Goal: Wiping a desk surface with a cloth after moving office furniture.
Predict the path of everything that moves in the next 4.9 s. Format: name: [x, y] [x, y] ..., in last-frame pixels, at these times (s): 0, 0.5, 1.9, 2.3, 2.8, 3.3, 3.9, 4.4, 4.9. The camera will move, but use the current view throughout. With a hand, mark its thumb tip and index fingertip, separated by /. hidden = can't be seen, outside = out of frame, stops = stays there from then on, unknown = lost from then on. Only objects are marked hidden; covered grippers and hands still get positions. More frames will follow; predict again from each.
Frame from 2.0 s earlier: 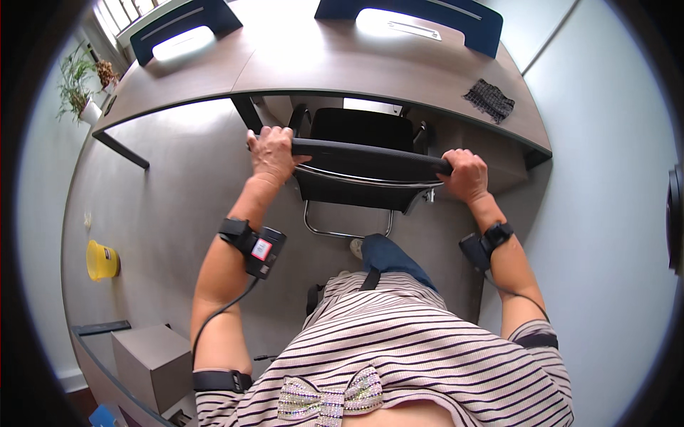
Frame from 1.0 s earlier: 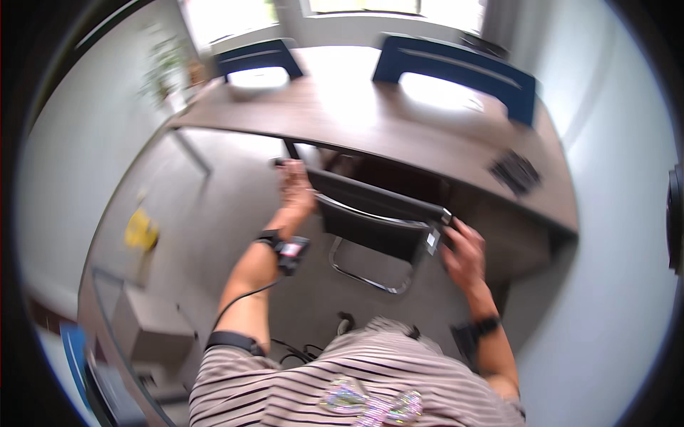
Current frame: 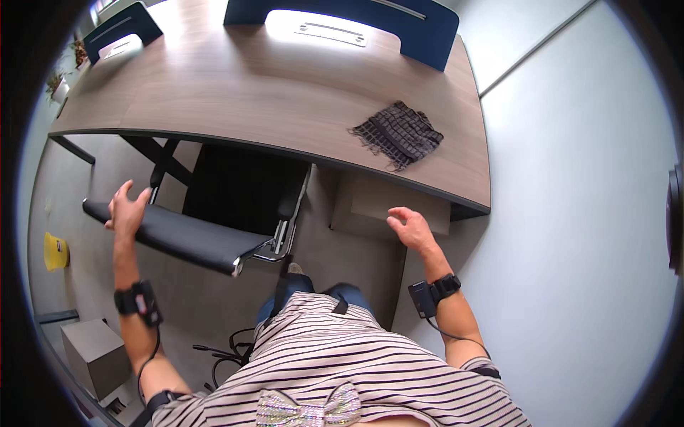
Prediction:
dark gray checked cloth: [399, 135] [411, 114] [364, 73] [359, 54] [342, 79] [301, 84] [348, 81] [367, 80] [281, 68]
left hand: [148, 193]/[133, 182] [123, 226]/[96, 218] [176, 107]/[172, 95] [369, 110]/[372, 91] [355, 83]/[349, 69] [315, 72]/[308, 64] [360, 83]/[354, 76] [384, 90]/[384, 79] [294, 56]/[285, 51]
right hand: [389, 220]/[391, 212] [403, 128]/[417, 118] [364, 88]/[365, 82] [438, 101]/[446, 99] [432, 179]/[446, 169] [444, 197]/[457, 186] unknown

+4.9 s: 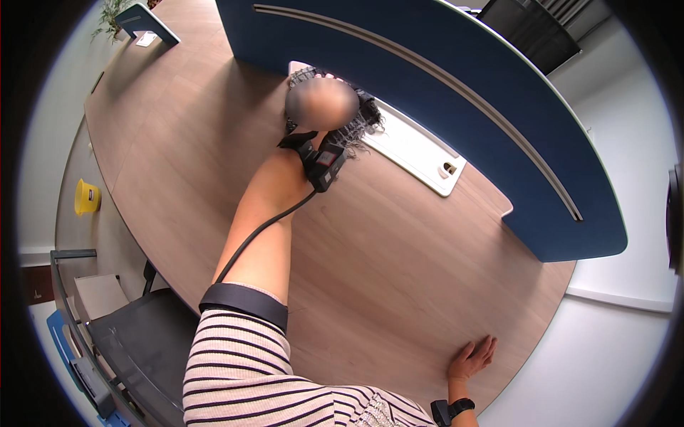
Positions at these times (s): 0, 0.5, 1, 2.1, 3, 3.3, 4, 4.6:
dark gray checked cloth: [329, 109] [357, 166] [395, 169] [381, 135] [302, 141] [187, 206] [386, 184] [332, 197]
left hand: [350, 94]/[342, 82] [384, 168]/[385, 144] [420, 169]/[421, 150] [417, 126]/[407, 116] [314, 128]/[301, 106] [186, 173]/[170, 174] [411, 172]/[393, 149] [351, 188]/[339, 166]
right hand: [474, 345]/[492, 338] [481, 339]/[499, 332] [479, 337]/[497, 330] [456, 365]/[475, 360] unknown

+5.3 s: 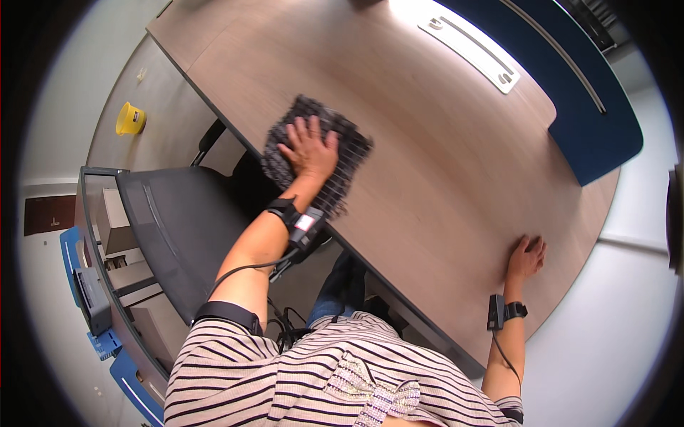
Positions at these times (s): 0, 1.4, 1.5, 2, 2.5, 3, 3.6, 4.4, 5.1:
dark gray checked cloth: [316, 155] [473, 200] [467, 200] [327, 161] [91, 147] [83, 180] [100, 100] [114, 154] [173, 97]
right hand: [526, 237]/[541, 237] [469, 192]/[483, 187] [470, 193]/[484, 189] [327, 125]/[317, 135] [76, 125]/[80, 132] [69, 167]/[76, 170] [89, 87]/[103, 82] [108, 166]/[111, 149] [169, 98]/[180, 84]

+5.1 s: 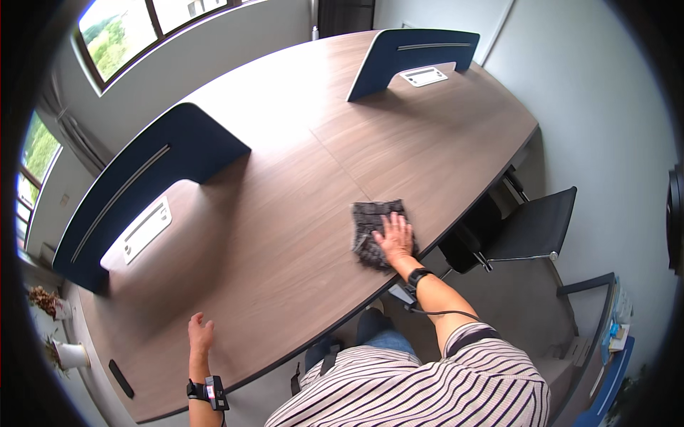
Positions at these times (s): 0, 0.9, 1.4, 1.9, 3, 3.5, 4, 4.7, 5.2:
dark gray checked cloth: [383, 233] [330, 184] [313, 124] [315, 196] [297, 190] [386, 218] [389, 278] [347, 275] [364, 245]
left hand: [210, 323]/[200, 315] [223, 327]/[189, 316] [258, 375]/[212, 361] [245, 320]/[207, 309] [227, 301]/[194, 287] [188, 255]/[168, 247] [253, 326]/[248, 315] outside [328, 314]/[311, 305]
right hand: [374, 234]/[385, 216] [319, 183]/[335, 158] [299, 122]/[316, 98] [309, 209]/[301, 181] [285, 188]/[295, 162] [380, 210]/[398, 197] [383, 272]/[405, 256] [332, 279]/[341, 243] [349, 251]/[333, 220]

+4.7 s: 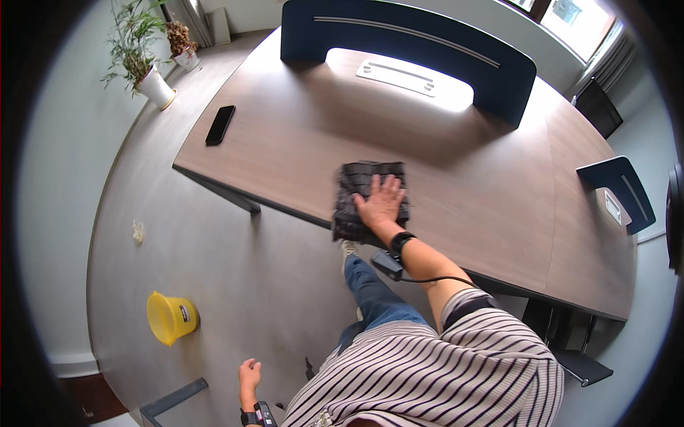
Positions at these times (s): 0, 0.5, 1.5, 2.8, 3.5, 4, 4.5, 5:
dark gray checked cloth: [370, 201] [389, 178] [505, 88] [418, 53] [434, 62] [489, 84] [480, 79] [482, 78]
left hand: [258, 364]/[251, 360] [333, 201]/[327, 192] [387, 51]/[385, 34] [382, 56]/[377, 42] stops
right hand: [357, 196]/[379, 175] [375, 175]/[377, 150] [506, 73]/[518, 78] [415, 47]/[421, 39] [426, 48]/[441, 49] [490, 68]/[497, 72] [475, 62]/[484, 65] [476, 67]/[484, 66]

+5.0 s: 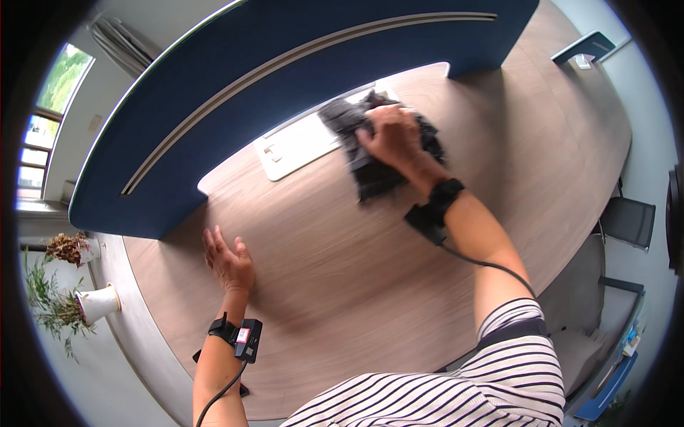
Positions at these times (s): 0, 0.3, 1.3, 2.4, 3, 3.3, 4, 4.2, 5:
dark gray checked cloth: [382, 144] [398, 126] [341, 175] [334, 148] [327, 192] [431, 150] [283, 208] [274, 201] [482, 249]
right hand: [360, 133]/[368, 116] [367, 102]/[388, 91] [324, 173]/[322, 151] [300, 132]/[312, 125] [312, 196]/[305, 170] [408, 140]/[424, 124] [259, 214]/[254, 186] [244, 201]/[242, 170] [473, 239]/[496, 231]

